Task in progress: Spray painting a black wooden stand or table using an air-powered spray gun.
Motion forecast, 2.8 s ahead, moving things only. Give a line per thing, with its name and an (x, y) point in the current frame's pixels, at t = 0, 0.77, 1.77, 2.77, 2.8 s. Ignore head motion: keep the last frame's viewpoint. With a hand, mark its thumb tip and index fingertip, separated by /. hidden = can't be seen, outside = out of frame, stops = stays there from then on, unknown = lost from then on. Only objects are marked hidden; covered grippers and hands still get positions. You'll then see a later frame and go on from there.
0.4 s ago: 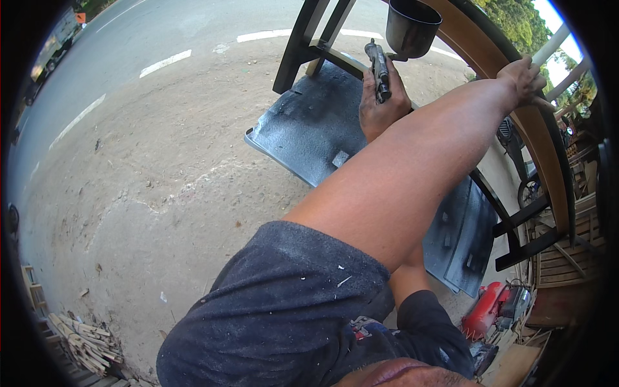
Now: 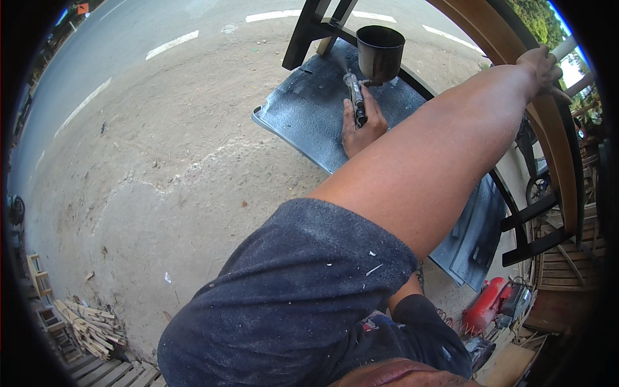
metal spray gun with paint cup: (361, 85) (350, 85) (489, 277) (502, 270) (503, 271)
black wooden table: (513, 68) (510, 62) (468, 113) stops
left hand: (551, 98)/(564, 99) (551, 100)/(563, 94) (501, 40)/(543, 58) (492, 24)/(531, 38) (492, 24)/(531, 38)
right hand: (320, 160)/(325, 141) (293, 165)/(295, 143) (481, 274)/(490, 275) (495, 267)/(501, 269) (496, 268)/(503, 270)

